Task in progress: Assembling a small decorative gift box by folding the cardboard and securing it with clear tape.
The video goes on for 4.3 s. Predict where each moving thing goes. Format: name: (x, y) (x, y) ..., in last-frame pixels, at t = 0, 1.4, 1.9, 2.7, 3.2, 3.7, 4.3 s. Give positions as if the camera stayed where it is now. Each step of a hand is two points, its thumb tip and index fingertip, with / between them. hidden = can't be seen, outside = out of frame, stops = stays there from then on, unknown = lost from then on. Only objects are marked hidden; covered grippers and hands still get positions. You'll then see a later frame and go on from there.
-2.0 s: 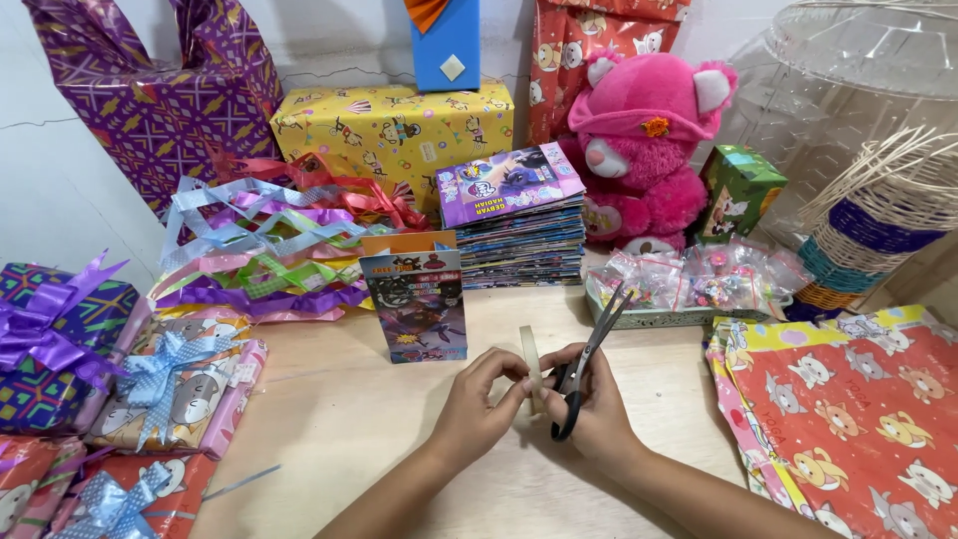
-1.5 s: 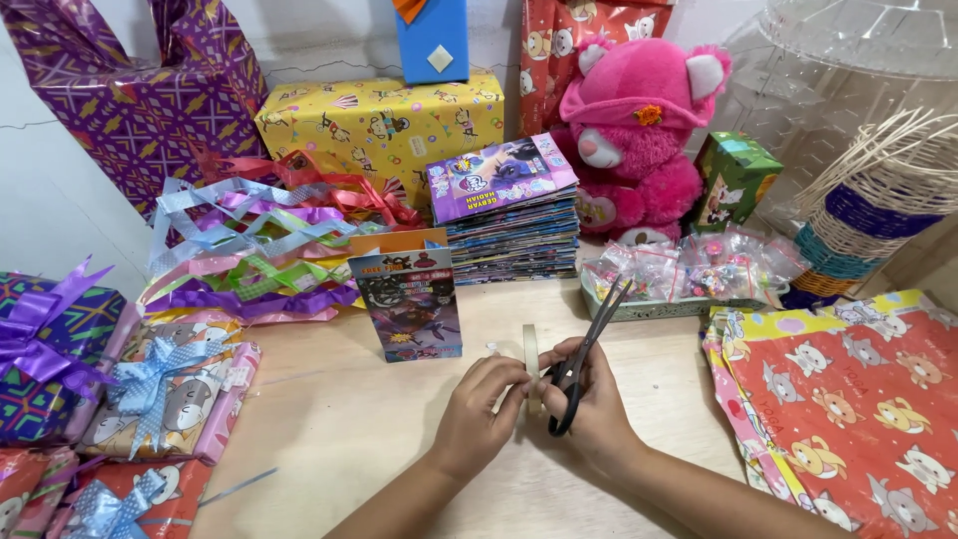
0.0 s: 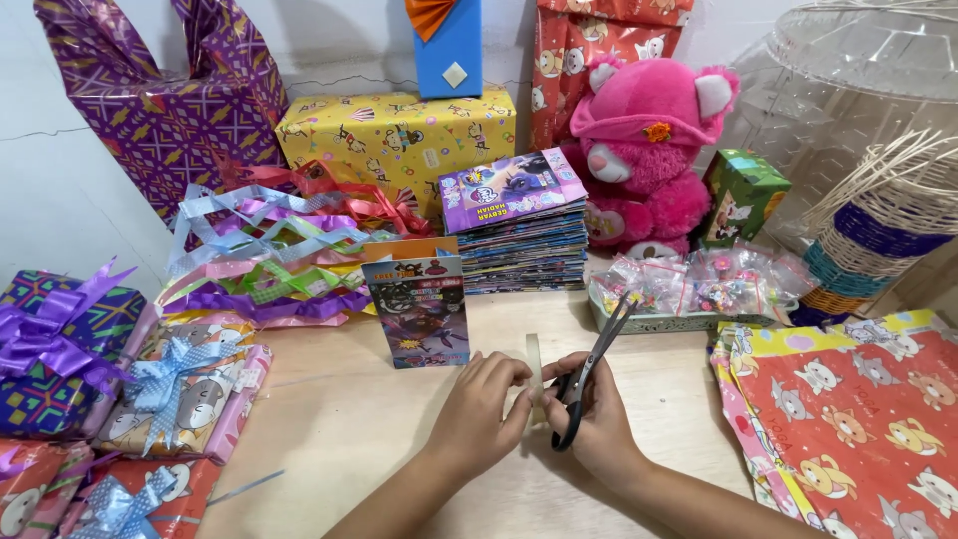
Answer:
roll of clear tape: (534, 376) (530, 381) (517, 405) (517, 418) (519, 429) (518, 432) (502, 420)
black-handled scissors: (581, 374) (588, 366) (559, 395) (569, 390) (565, 398) (564, 380) (609, 378)
left hand: (531, 392)/(528, 384) (534, 386)/(537, 376) (512, 370)/(513, 375) (519, 381)/(521, 372) (519, 370)/(525, 378) (519, 395)/(519, 378) (508, 371)/(516, 383)
right hand: (545, 395)/(562, 370) (543, 390)/(561, 361) (518, 433)/(533, 391) (525, 424)/(544, 390) (520, 427)/(539, 396) (529, 412)/(542, 379) (651, 418)/(612, 383)

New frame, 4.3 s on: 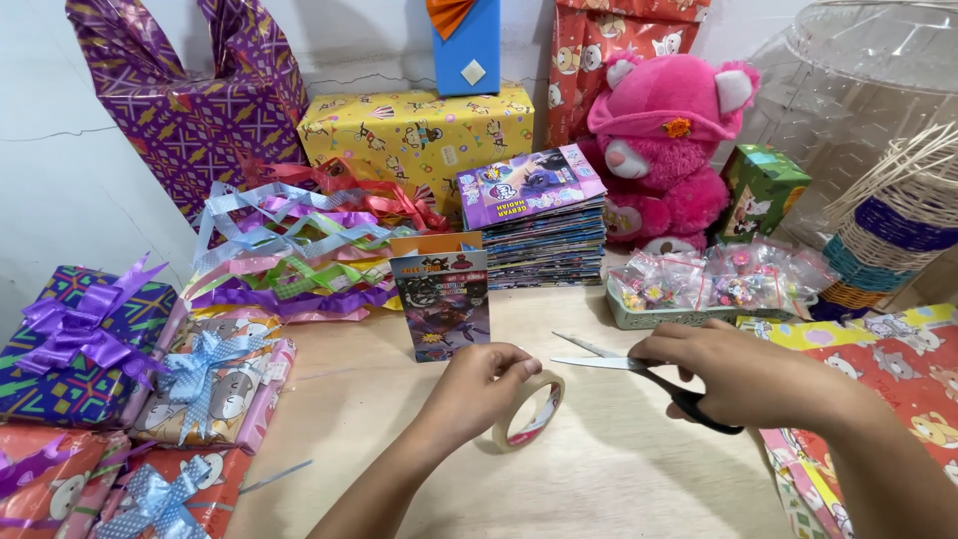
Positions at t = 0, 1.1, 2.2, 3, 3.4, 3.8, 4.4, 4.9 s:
roll of clear tape: (528, 412) (523, 412) (521, 408) (523, 406) (523, 406) (524, 412) (660, 265) (675, 269)
black-handled scissors: (641, 368) (611, 378) (606, 369) (659, 283) (651, 285) (676, 290) stops
left hand: (534, 363)/(542, 375) (529, 350)/(535, 359) (524, 350)/(532, 354) (520, 349)/(526, 353) (522, 352)/(526, 354) (521, 352)/(525, 353) (510, 342)/(519, 347) (525, 363)/(535, 359)
right hand: (676, 409)/(637, 375) (644, 408)/(601, 373) (634, 395)/(591, 367) (682, 311)/(666, 289) (674, 307)/(660, 296) (536, 431)/(525, 405) (660, 299)/(648, 284) (566, 342)/(554, 334)

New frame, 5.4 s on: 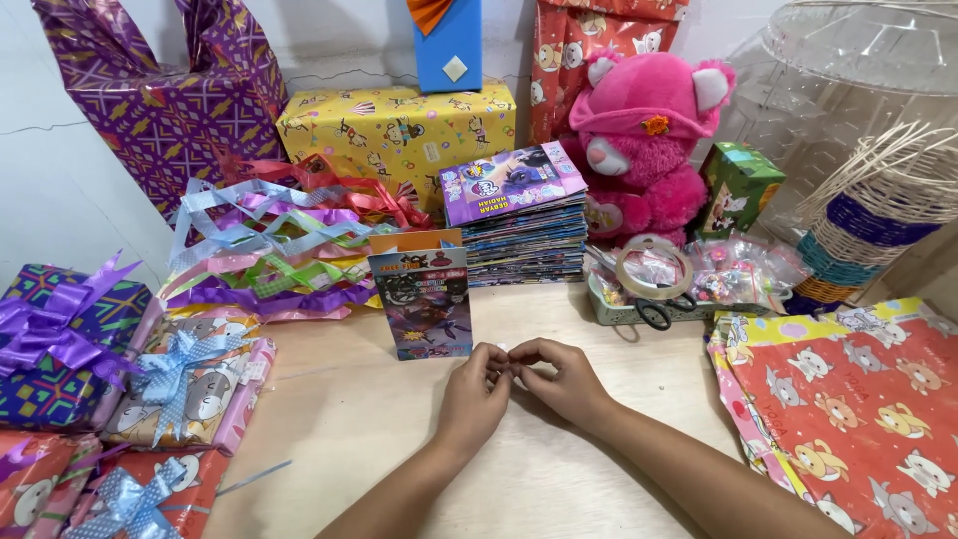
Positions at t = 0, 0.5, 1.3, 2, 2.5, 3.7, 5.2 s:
small cartoon-printed cardboard box: (422, 296) (422, 296) (422, 296) (469, 307) (515, 331) (532, 342) (531, 343)
left hand: (510, 370)/(508, 366) (511, 368)/(503, 368) (434, 316)/(385, 305) (480, 331)/(440, 303) (514, 349)/(476, 318) (496, 304)/(496, 300) (495, 307)/(492, 278)
right hand: (519, 368)/(508, 358) (521, 367)/(510, 344) (511, 361)/(508, 319) (579, 271)/(569, 242) (568, 294)/(552, 238) (590, 283)/(583, 211) (570, 308)/(564, 231)

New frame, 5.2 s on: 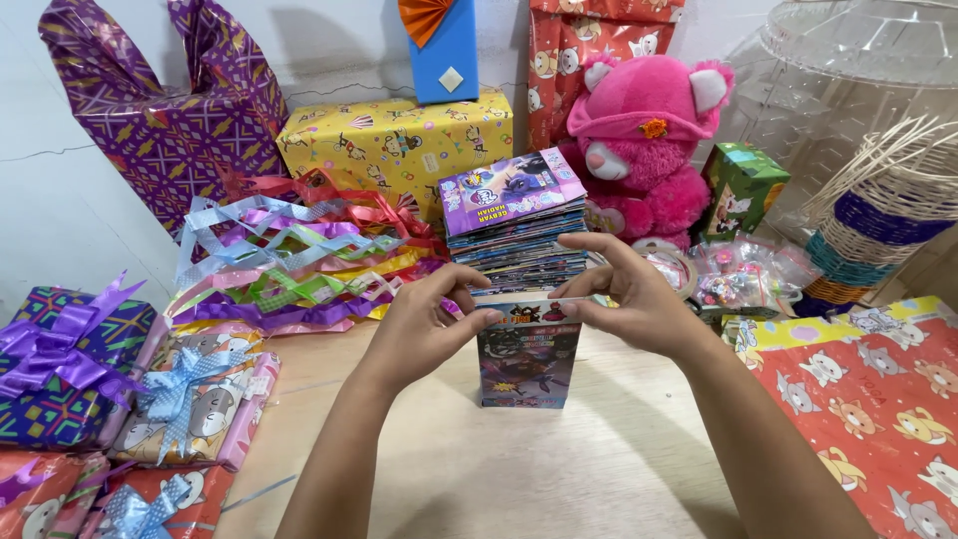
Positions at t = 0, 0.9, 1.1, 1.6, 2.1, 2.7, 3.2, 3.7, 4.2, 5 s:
small cartoon-printed cardboard box: (527, 352) (528, 356) (529, 358) (528, 360) (526, 357) (528, 359) (529, 357) (525, 360) (510, 360) (503, 302)
left hand: (491, 316)/(488, 287) (496, 317)/(509, 309) (500, 315)/(511, 309) (499, 315)/(510, 308) (499, 314)/(508, 306) (502, 308)/(509, 303) (517, 342)/(519, 309) (511, 324)/(511, 293) (464, 275)/(484, 289) (480, 346)/(478, 301)
right hand: (568, 315)/(559, 237) (528, 309)/(526, 306) (530, 306)/(527, 302) (528, 309)/(541, 279) (542, 312)/(521, 309) (544, 309)/(522, 312) (544, 300)/(523, 310) (556, 319)/(538, 277) (530, 326)/(516, 289) (559, 339)/(552, 322)

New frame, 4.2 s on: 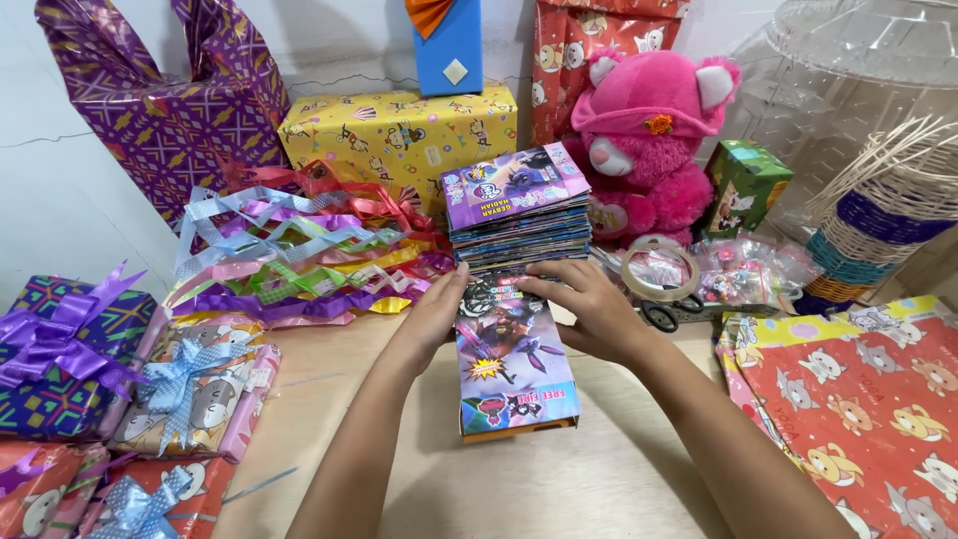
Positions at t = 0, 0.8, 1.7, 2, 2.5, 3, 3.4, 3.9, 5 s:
small cartoon-printed cardboard box: (512, 355) (505, 297) (507, 299) (514, 305) (525, 311) (528, 309) (530, 311) (535, 317) (532, 305)
small clear bag of colorful trinkets: hidden hidden hidden hidden hidden (647, 261) (650, 253) (616, 245) (577, 242)
left hand: (467, 269)/(486, 283) (482, 340)/(480, 295) (484, 343)/(482, 300) (489, 353)/(488, 313) (508, 359)/(508, 318) (511, 359)/(510, 323) (512, 360)/(511, 324) (514, 360)/(514, 325) (506, 329)/(476, 259)
right hand: (533, 321)/(520, 284) (561, 334)/(554, 318) (609, 266)/(601, 259) (640, 244)/(616, 222) (647, 274)/(646, 265) (657, 264)/(654, 262) (661, 248)/(658, 241) (631, 237)/(610, 227) (593, 243)/(599, 211)

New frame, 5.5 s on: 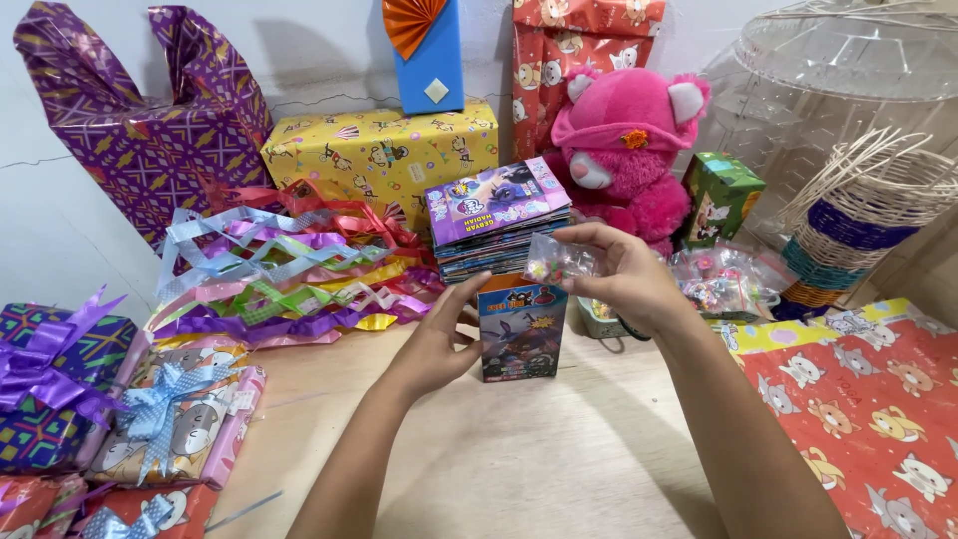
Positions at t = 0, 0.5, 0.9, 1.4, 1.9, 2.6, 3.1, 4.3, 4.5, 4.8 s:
small clear bag of colorful trinkets: (560, 262) (554, 255) (538, 271) hidden hidden hidden hidden hidden hidden hidden
left hand: (481, 349)/(490, 273) (484, 337)/(493, 299) (485, 333)/(494, 309) (487, 335)/(495, 303) (486, 333)/(494, 300) (489, 332)/(492, 319) (478, 302)/(483, 290) (482, 311)/(483, 291) stops
right hand: (559, 293)/(554, 237) (560, 268)/(574, 209) (551, 274)/(558, 224) (542, 274)/(540, 253) (550, 284)/(537, 278) (547, 313)/(533, 270) (565, 300)/(544, 255) (548, 300)/(538, 293) (571, 305)/(539, 284) (570, 344)/(534, 287)

